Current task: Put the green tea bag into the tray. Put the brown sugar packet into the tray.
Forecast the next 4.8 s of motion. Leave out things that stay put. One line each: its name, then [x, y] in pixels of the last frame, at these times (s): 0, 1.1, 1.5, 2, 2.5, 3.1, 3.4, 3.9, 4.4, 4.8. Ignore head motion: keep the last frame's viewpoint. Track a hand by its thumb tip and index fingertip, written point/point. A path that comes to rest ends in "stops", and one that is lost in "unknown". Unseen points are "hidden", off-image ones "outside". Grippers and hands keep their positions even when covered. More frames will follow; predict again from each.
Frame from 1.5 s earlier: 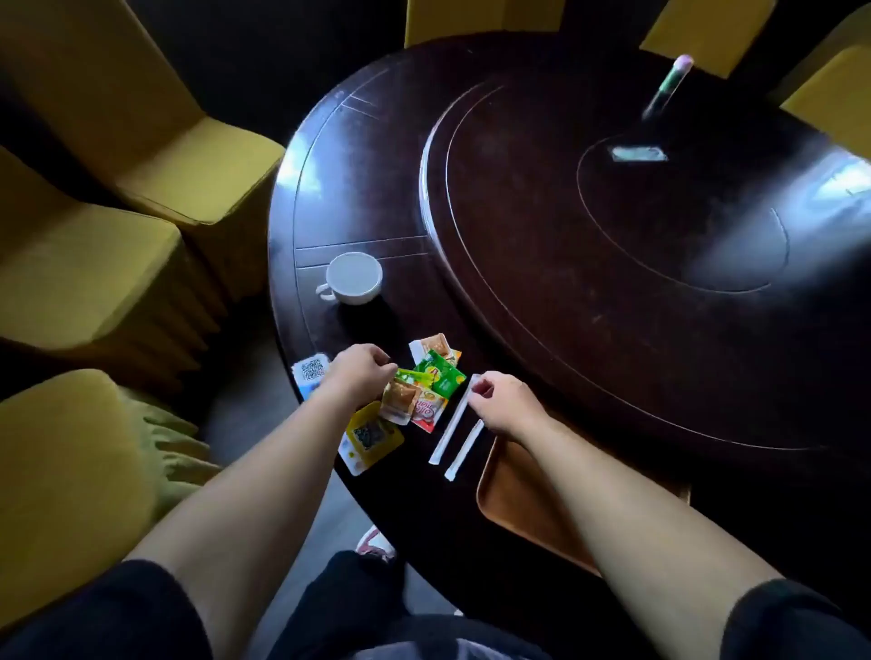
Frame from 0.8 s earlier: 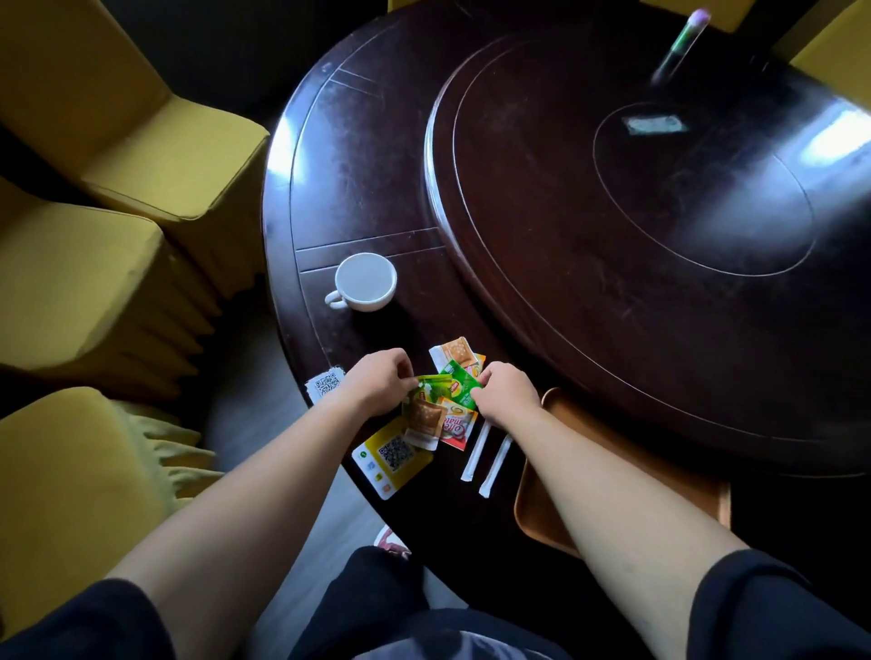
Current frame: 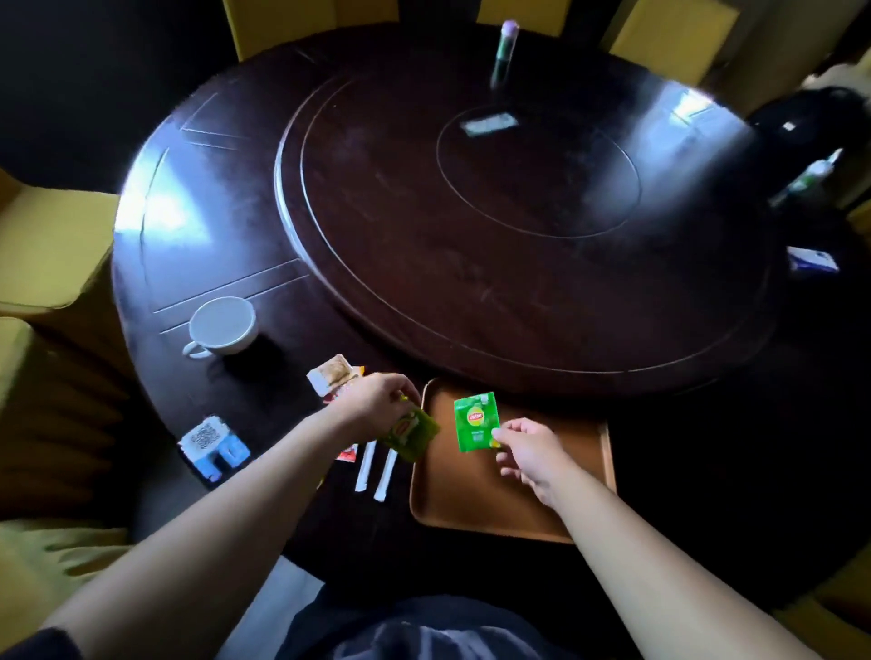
light green tea bag: [411, 431] [450, 405] stops
dark green tea bag: [476, 420] [485, 421] [484, 414] [488, 414] stops
brown sugar packet: [310, 445] [310, 445] [310, 445] [310, 445] [310, 445] [313, 441] [273, 451] [296, 442] [421, 454] [444, 465]
brown sugar packet: [329, 374] [329, 374] [329, 374] [329, 374] [329, 374] [319, 380] [323, 383] [334, 377] [469, 444] [485, 461]
left hand: [410, 406]/[417, 404] [460, 469]/[460, 438] [462, 443]/[462, 414] [456, 441]/[453, 417] [322, 439]/[294, 412] [304, 446]/[295, 443] [271, 447]/[273, 441] [290, 437]/[289, 429] [414, 450]/[419, 440] [440, 453]/[437, 440]
right hand: [496, 435]/[495, 435] [494, 445]/[487, 416] [493, 432]/[488, 406] [494, 430]/[491, 408] [399, 425]/[400, 408] [324, 389]/[315, 360] [337, 385]/[316, 358] [338, 371]/[338, 370] [470, 444]/[475, 440] [494, 461]/[500, 454]

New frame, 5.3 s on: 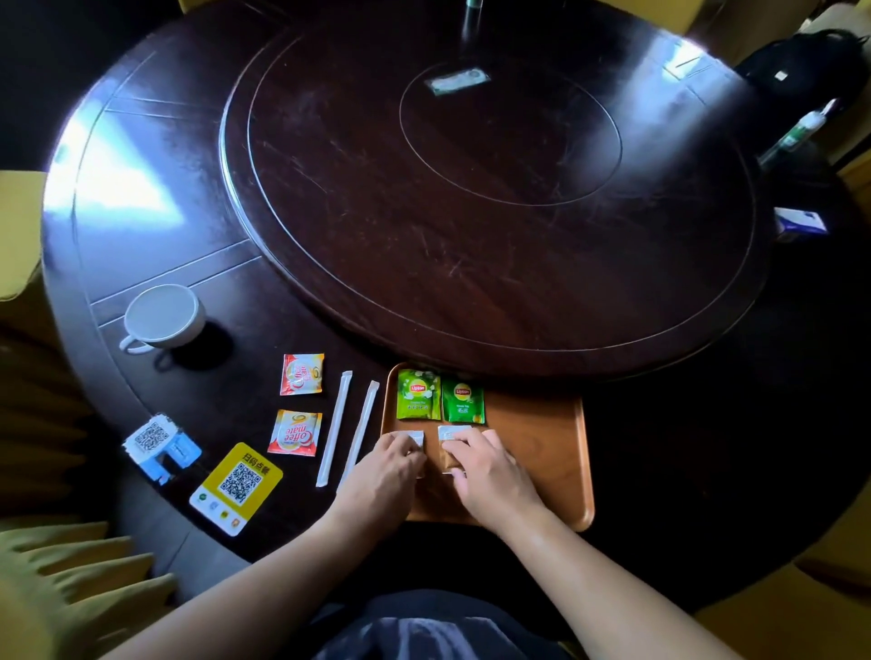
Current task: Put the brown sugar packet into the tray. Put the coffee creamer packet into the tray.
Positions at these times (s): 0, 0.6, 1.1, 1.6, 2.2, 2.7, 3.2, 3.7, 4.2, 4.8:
coffee creamer packet: [295, 433] [295, 433] [295, 433] [295, 433] [299, 431] [306, 431] [285, 432] [369, 445] [424, 487] [424, 492]
coffee creamer packet: [302, 373] [302, 373] [302, 373] [302, 373] [302, 373] [304, 374] [316, 378] [453, 435] [469, 490] [459, 491]
left hand: [415, 481]/[422, 475] [427, 459]/[435, 454] [423, 463]/[435, 456] [369, 441]/[362, 437] [304, 442]/[263, 426] [297, 440]/[274, 425] [272, 432]/[262, 435] [360, 465]/[373, 440] [416, 485]/[423, 457] [423, 528]/[422, 513]
right hand: [456, 472]/[445, 444] [462, 462]/[454, 441] [461, 463]/[457, 442] [432, 450]/[433, 436] [325, 403]/[330, 379] [291, 395]/[296, 350] [312, 373]/[321, 377] [454, 438]/[458, 444] [476, 498]/[483, 490] [467, 509]/[456, 490]

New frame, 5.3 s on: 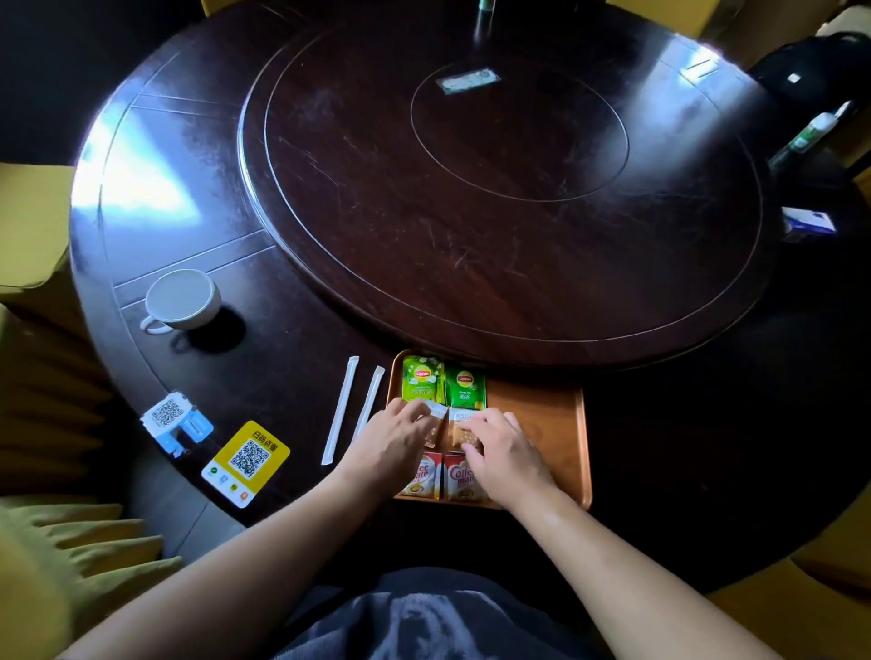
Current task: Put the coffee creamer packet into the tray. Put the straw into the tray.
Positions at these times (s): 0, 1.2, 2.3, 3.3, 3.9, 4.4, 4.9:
paper-wrapped straw: [339, 410] [339, 410] [340, 410] [300, 393] [443, 389] [522, 438] [515, 436]
paper-wrapped straw: [367, 406] [367, 406] [355, 429] [330, 417] [491, 398] [554, 448] [553, 449]
left hand: [418, 442]/[430, 428] [419, 437]/[416, 424] [324, 420]/[321, 429] [291, 413]/[290, 421] [440, 407]/[430, 415] [525, 453]/[522, 456] [532, 456]/[528, 422]
right hand: [465, 445]/[461, 426] [465, 436]/[464, 421] [380, 433]/[373, 435] [338, 415]/[339, 410] [490, 395]/[493, 396] [558, 443]/[559, 444] [553, 441]/[557, 425]

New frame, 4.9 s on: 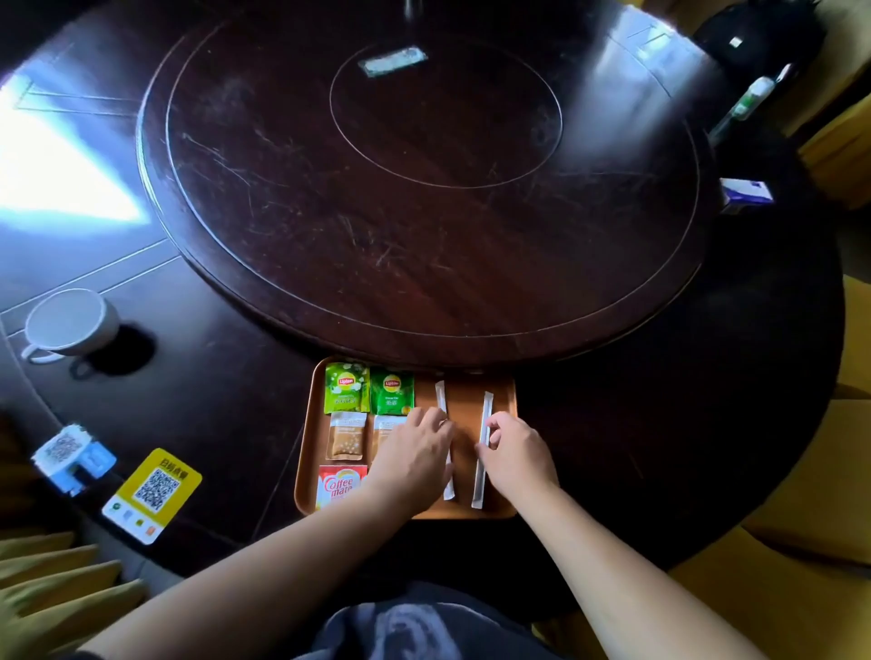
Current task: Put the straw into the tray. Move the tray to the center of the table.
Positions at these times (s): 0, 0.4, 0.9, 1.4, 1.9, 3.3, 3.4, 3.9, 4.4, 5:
paper-wrapped straw: [445, 440] [449, 437] [450, 438] [449, 268] stops
paper-wrapped straw: [482, 450] [487, 444] [484, 442] [480, 273] stops
brown tray: [411, 440] [411, 440] [411, 440] [411, 440] [410, 465] [417, 280] [421, 273] [425, 268] stops
left hand: [457, 461]/[454, 425] [458, 464]/[463, 428] [456, 466]/[467, 433] [328, 413]/[313, 390] [301, 462]/[302, 445] [318, 255]/[325, 245] [326, 247]/[332, 241] [334, 244]/[341, 235] [292, 274]/[292, 272] [1, 343]/outside
right hand: [481, 442]/[486, 425] [486, 433]/[486, 412] [482, 433]/[486, 413] [512, 427]/[526, 410] [512, 472]/[515, 462] [509, 287]/[516, 278] [512, 279]/[517, 272] [510, 274]/[520, 264] [484, 280]/[505, 269] [253, 315]/[267, 294]

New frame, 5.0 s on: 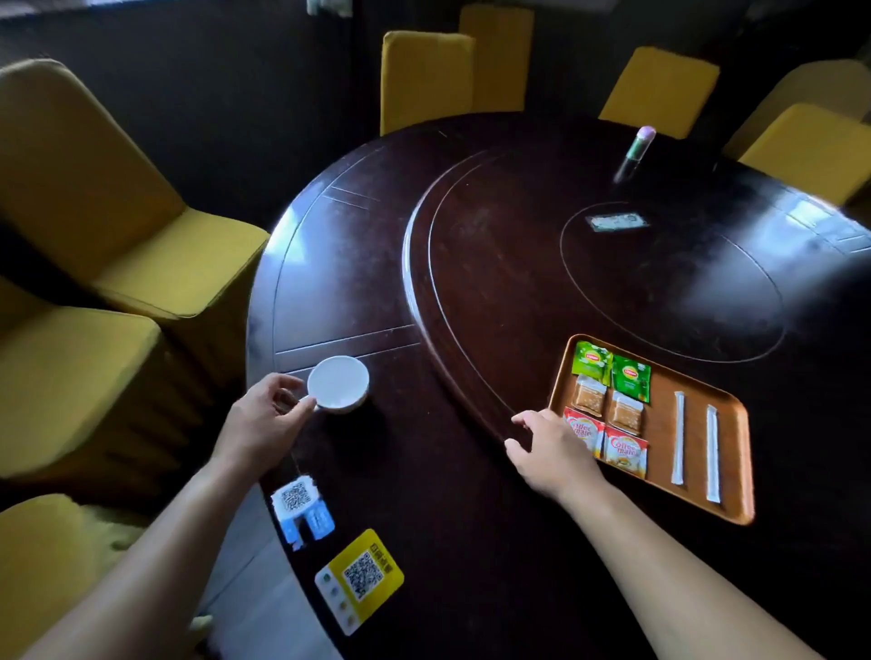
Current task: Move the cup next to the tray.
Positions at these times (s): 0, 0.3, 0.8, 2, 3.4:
white cup: [339, 384] [339, 384] [340, 382] [527, 359] [533, 353]
left hand: [315, 399]/[304, 390] [310, 421]/[294, 396] [313, 399]/[308, 406] [501, 361]/[495, 365] [536, 369]/[515, 327]
right hand: [508, 437]/[515, 417] [486, 451]/[500, 413] [486, 486]/[501, 419] [521, 497]/[529, 433] [522, 500]/[531, 434]

